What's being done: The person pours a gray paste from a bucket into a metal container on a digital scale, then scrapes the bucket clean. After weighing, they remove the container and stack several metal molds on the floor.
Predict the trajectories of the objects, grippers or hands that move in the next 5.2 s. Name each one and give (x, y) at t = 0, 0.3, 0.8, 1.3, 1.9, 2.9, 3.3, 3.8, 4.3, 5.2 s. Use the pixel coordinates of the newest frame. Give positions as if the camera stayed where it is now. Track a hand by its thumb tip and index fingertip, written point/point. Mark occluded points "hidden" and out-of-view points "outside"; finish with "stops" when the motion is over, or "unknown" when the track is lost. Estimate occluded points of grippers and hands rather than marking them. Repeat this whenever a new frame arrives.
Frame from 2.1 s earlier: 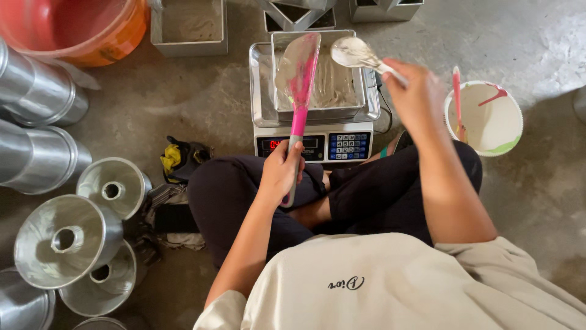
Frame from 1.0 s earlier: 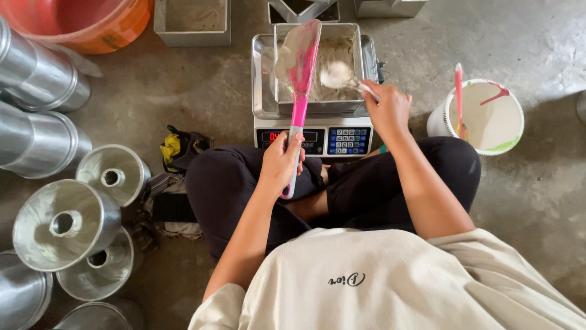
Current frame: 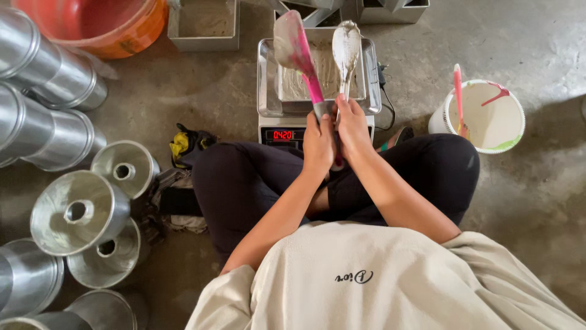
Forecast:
pink spatula with gray handle: (314, 88) (319, 78) (319, 73) (320, 70) (317, 72) (320, 75) (320, 74) (321, 72) stops
white spoon coated in batter: (346, 66) (340, 57) (336, 55) (338, 50) (334, 51) (340, 53) (341, 54) (341, 53) (347, 56) (348, 51)
left hand: (325, 115)/(326, 115) (325, 108)/(319, 92) (326, 101)/(315, 84) (328, 103)/(318, 85) (328, 103)/(316, 89) (331, 104)/(317, 90) (332, 105)/(317, 89) (331, 103)/(318, 86) (334, 97)/(319, 84) (328, 94)/(319, 82)
right hand: (342, 95)/(333, 103) (339, 86)/(332, 92) (334, 77)/(330, 82) (335, 79)/(329, 85) (332, 81)/(326, 85) (335, 84)/(328, 87) (334, 84)/(327, 88) (335, 82)/(327, 85) (337, 81)/(330, 84) (338, 81)/(330, 80)

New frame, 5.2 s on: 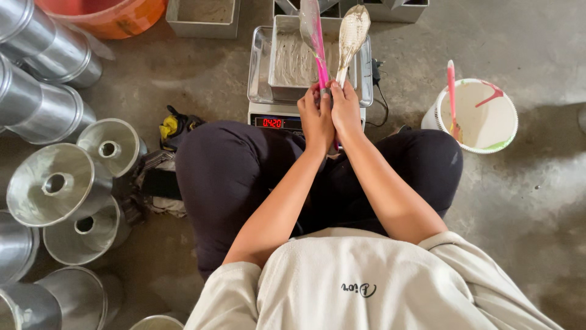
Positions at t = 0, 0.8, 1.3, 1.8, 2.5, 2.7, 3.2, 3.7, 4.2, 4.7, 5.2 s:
pink spatula with gray handle: (322, 72) (321, 70) (322, 74) (321, 71) (312, 39) (314, 41) (326, 73) (322, 70) (331, 78) (338, 92) (339, 94)
white spoon coated in batter: (346, 55) (344, 52) (346, 55) (345, 48) (342, 50) (342, 51) (351, 50) (346, 47) (354, 57) (361, 77) (360, 88)
left hand: (326, 95)/(317, 84) (325, 95)/(316, 84) (325, 95)/(316, 83) (336, 82)/(303, 44) (347, 91)/(315, 50) (347, 94)/(319, 54) (284, 92)/(251, 62) (206, 199)/(212, 203) (207, 196)/(211, 200) (213, 191)/(215, 194) (216, 191)/(216, 193)
right hand: (335, 83)/(328, 83) (333, 83)/(327, 85) (333, 83)/(327, 86) (329, 79)/(325, 80) (318, 86)/(321, 84) (319, 84)/(323, 84) (328, 85)/(330, 83) (324, 83)/(326, 80) (331, 90)/(332, 86) (339, 100)/(340, 97) (339, 105)/(340, 99)

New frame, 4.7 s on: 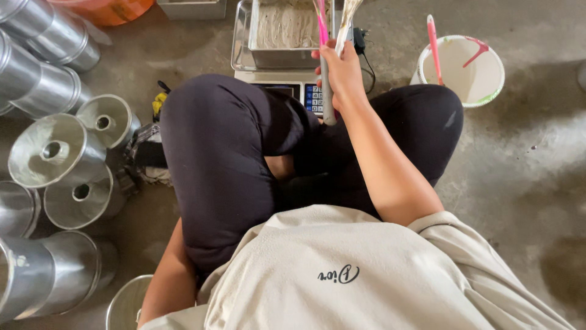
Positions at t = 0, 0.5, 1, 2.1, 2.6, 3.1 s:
pink spatula with gray handle: (323, 39) (323, 39) (319, 40) (314, 49) (306, 51) (305, 45)
white spoon coated in batter: (346, 20) (344, 30) (339, 31) (333, 25) (331, 29) (319, 26)
left hand: (209, 164)/(211, 167) (211, 164)/(212, 167) (214, 166)/(214, 167) (133, 135)/(130, 129) (303, 58)/(307, 60) (304, 56)/(312, 55)
right hand: (324, 47)/(326, 45) (323, 49)/(325, 46) (319, 49)/(321, 44) (316, 65)/(318, 59) (316, 57)/(313, 60) (310, 49)/(311, 50)

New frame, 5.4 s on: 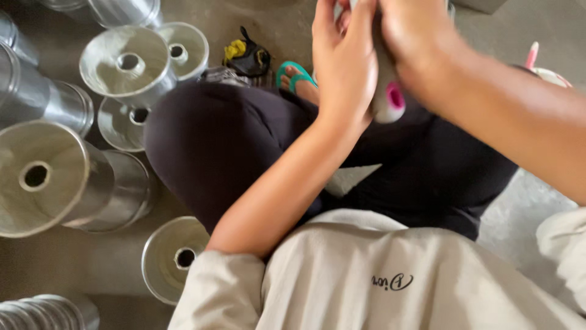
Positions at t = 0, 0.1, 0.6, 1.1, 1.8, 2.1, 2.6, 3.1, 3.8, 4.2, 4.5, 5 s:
pink spatula with gray handle: (381, 60) (368, 40) (325, 13) (325, 47) (337, 60) (373, 58) (472, 114) (560, 210) (560, 209) (558, 198) (558, 198) hidden
white spoon coated in batter: hidden hidden outside (339, 5) (360, 24) (405, 20) (522, 88) outside (572, 225) (573, 224) (573, 224) hidden
left hand: outside/(359, 6) (361, 6)/outside (342, 37)/(323, 5) (375, 60)/(360, 43) (362, 88)/(352, 65) (392, 92)/(388, 58) (501, 142)/(509, 99) (574, 225)/(583, 197) outside/(584, 202) outside (514, 101)/(524, 75) (322, 101)/(318, 74)
right hand: outside outside outside (375, 41)/(350, 30) (360, 59)/(346, 50) (402, 51)/(387, 38) (537, 102)/(514, 88) outside outside/(583, 215) outside/(571, 179) (530, 99)/(520, 93) (341, 47)/(325, 48)

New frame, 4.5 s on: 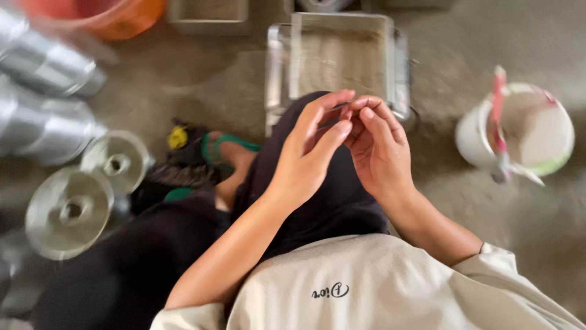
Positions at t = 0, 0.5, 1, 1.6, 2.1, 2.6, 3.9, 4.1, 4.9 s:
square metal pan with batter: (341, 62) (341, 62) (341, 62) (341, 62) (341, 62) (341, 62) (341, 62) (341, 62) (356, 53)
square metal pan with batter: (209, 11) (209, 11) (209, 11) (209, 11) (238, 7) (222, 6) outside outside hidden
left hand: (346, 128)/(349, 97) (157, 206)/(151, 177) (191, 139)/(195, 122) (209, 24)/(205, 20) (203, 34)/(201, 36) (171, 60)/(165, 61) (308, 23)/(306, 8) (304, 29)/(303, 21) (310, 76)/(304, 76)
right hand: (370, 113)/(359, 110) (141, 158)/(134, 159) (194, 83)/(190, 82) (239, 5)/(242, 8) (266, 11)/(270, 18) (289, 6)/(298, 13) unknown

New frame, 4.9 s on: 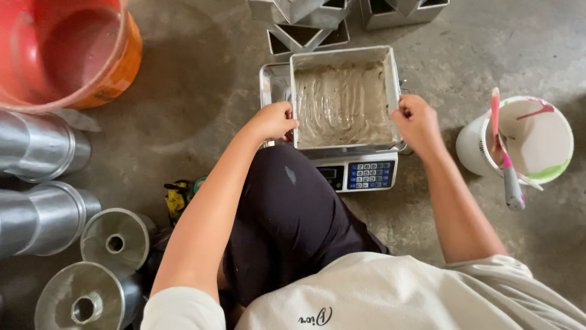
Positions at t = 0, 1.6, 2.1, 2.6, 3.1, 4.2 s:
stack of square metal pans: (403, 9) (403, 9) outside outside outside outside
left hand: (297, 122)/(290, 122) (273, 104)/(276, 94) (331, 90)/(329, 77) (359, 69)/(356, 56) (349, 56)/(346, 42) (341, 63)/(339, 52)
right hand: (394, 110)/(400, 105) outside (378, 13)/(370, 13) (389, 10)/(385, 14) outside/(409, 5) (371, 25)/(375, 28)

